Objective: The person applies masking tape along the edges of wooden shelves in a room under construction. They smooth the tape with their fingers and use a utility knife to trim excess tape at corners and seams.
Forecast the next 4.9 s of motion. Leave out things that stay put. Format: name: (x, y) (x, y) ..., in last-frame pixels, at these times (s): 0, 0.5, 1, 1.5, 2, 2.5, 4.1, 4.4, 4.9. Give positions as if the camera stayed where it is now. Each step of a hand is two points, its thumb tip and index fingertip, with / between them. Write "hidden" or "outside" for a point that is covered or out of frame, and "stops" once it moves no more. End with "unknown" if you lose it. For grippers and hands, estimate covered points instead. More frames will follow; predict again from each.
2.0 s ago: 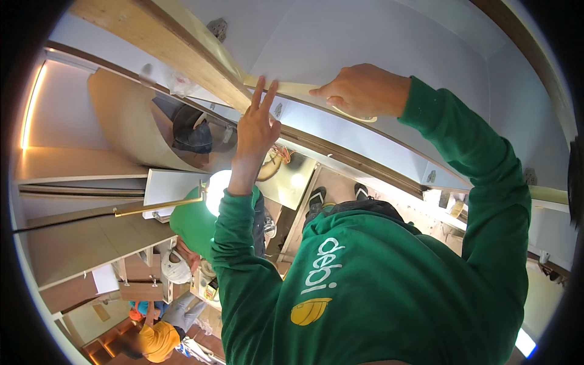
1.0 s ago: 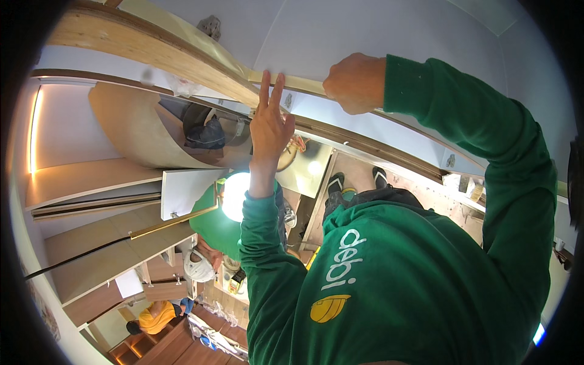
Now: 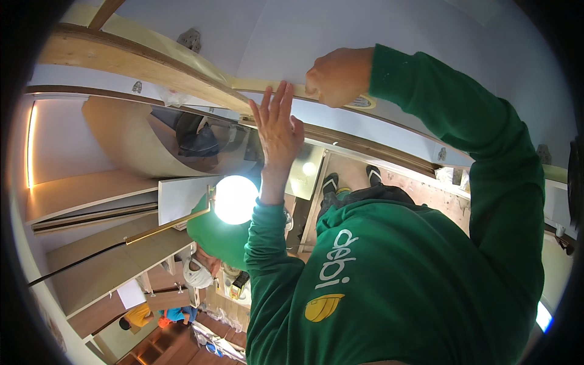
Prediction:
roll of masking tape: (359, 100) (364, 104) hidden hidden hidden hidden hidden (387, 110) (385, 106)
strip of masking tape: (272, 87) (304, 90) (307, 92) (306, 93) (303, 92) (307, 91) (286, 89) (300, 90) (288, 88)
left hand: (290, 119)/(291, 84) (287, 118)/(293, 84) (288, 119)/(292, 85) (288, 120)/(292, 84) (289, 120)/(290, 84) (295, 121)/(300, 85) (320, 126)/(328, 90) (288, 116)/(291, 80) (324, 128)/(331, 90)
right hand: (331, 96)/(324, 92) (359, 103)/(339, 96) (364, 101)/(359, 104) (362, 104)/(358, 104) (363, 102)/(355, 102) (363, 100)/(350, 101) (365, 100)/(347, 101) (368, 99)/(346, 99) (367, 99)/(344, 92)

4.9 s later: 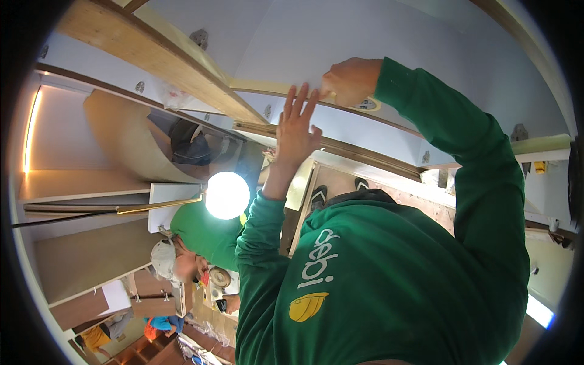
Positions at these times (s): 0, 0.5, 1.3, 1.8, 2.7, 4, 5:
roll of masking tape: (364, 103) (399, 108) hidden hidden hidden (408, 118) hidden
strip of masking tape: (278, 89) (324, 95) (327, 97) (325, 96) (326, 98) (329, 98) (324, 97)
right hand: (347, 97)/(328, 93) (384, 102)/(365, 78) (395, 116)/(377, 111) (397, 123)/(376, 112) (387, 121)/(380, 115) (407, 116)/(377, 109) (393, 119)/(371, 113)

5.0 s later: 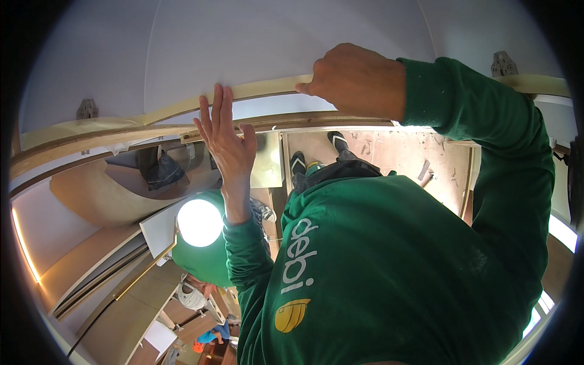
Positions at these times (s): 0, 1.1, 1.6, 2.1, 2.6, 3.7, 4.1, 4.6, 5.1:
roll of masking tape: hidden hidden hidden hidden (392, 82) (412, 74) stops
strip of masking tape: (242, 91) (223, 97) (216, 94) (226, 94) (247, 93) (254, 90) (251, 91) (247, 94) (258, 91)
left hand: (242, 127)/(228, 87) (259, 123)/(252, 84) (209, 120)/(190, 89) (297, 114)/(300, 74) (283, 116)/(291, 74) (285, 118)/(290, 78) (284, 118)/(291, 78) (291, 119)/(295, 79) (337, 123)/(348, 80)
right hand: (332, 85)/(304, 87) (330, 86)/(299, 88) (338, 80)/(307, 82) (334, 83)/(317, 75) (369, 86)/(339, 72) (375, 101)/(359, 90) (378, 104)/(362, 92) (373, 105)/(363, 95) (377, 92)/(363, 78)

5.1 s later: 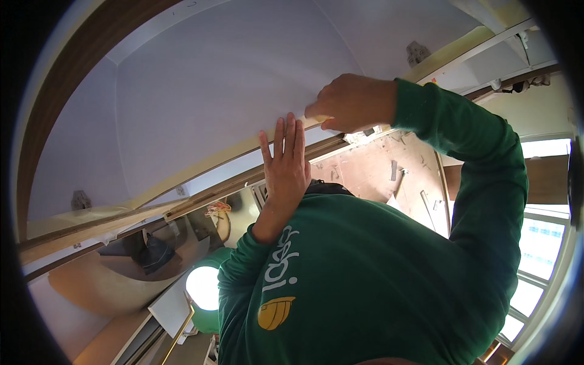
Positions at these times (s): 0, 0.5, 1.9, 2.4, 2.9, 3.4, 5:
roll of masking tape: (348, 97) (349, 96) (407, 110) (407, 123) (405, 116) (410, 128) (417, 138)
strip of masking tape: (228, 155) (242, 149) (278, 129) (286, 130) (298, 125) (290, 129) (305, 122)
left hand: (301, 161)/(298, 122) (298, 163)/(296, 122) (350, 103)/(353, 98) (350, 104)/(347, 102) (347, 107)/(343, 104) (354, 111)/(350, 101) (388, 118)/(383, 91)
right hand: (325, 123)/(310, 116) (343, 107)/(334, 87) (364, 106)/(367, 99) (372, 105)/(375, 101) (384, 135)/(384, 111) (393, 125)/(396, 115) (386, 126)/(390, 124)

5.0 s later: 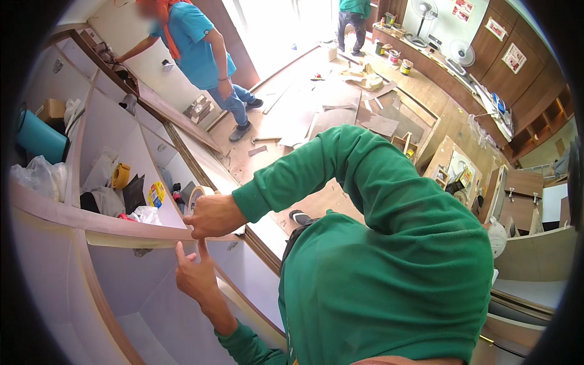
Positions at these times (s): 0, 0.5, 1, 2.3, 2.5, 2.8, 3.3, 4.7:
roll of masking tape: (202, 200) (202, 198) (199, 206) (160, 193) hidden hidden hidden hidden
strip of masking tape: (235, 297) (237, 299) (237, 296) (238, 294) (242, 296) (239, 296) (247, 300) (253, 298)
left hand: (200, 239)/(183, 245) (204, 236)/(201, 238) (196, 239)/(203, 241) (185, 248)/(181, 240) (186, 247)/(181, 239) (179, 253)/(178, 241) (190, 251)/(177, 241) (224, 271)/(197, 263)
right hand: (207, 233)/(204, 230) (210, 229)/(208, 225) (218, 228)/(210, 229) (181, 198)/(173, 195) (188, 198)/(185, 199) (199, 252)/(200, 244) (197, 250)/(199, 244) (207, 246)/(206, 242)

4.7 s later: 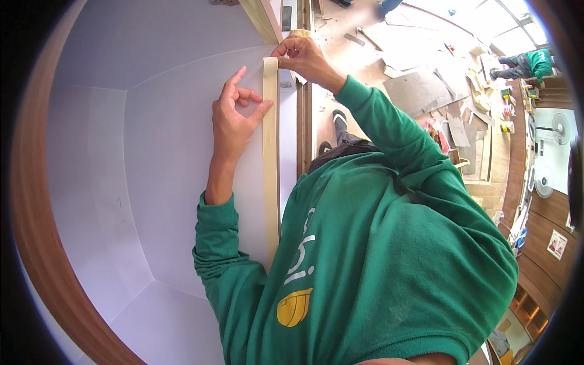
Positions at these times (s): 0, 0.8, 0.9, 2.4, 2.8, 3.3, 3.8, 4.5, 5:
right hand: (271, 64)/(274, 59) (272, 60)/(275, 57) (273, 60)/(275, 57) (272, 64)/(273, 59) (273, 65)/(274, 59) (273, 67)/(274, 59) (270, 69)/(274, 59) (266, 65)/(289, 54) (297, 62)/(302, 63)

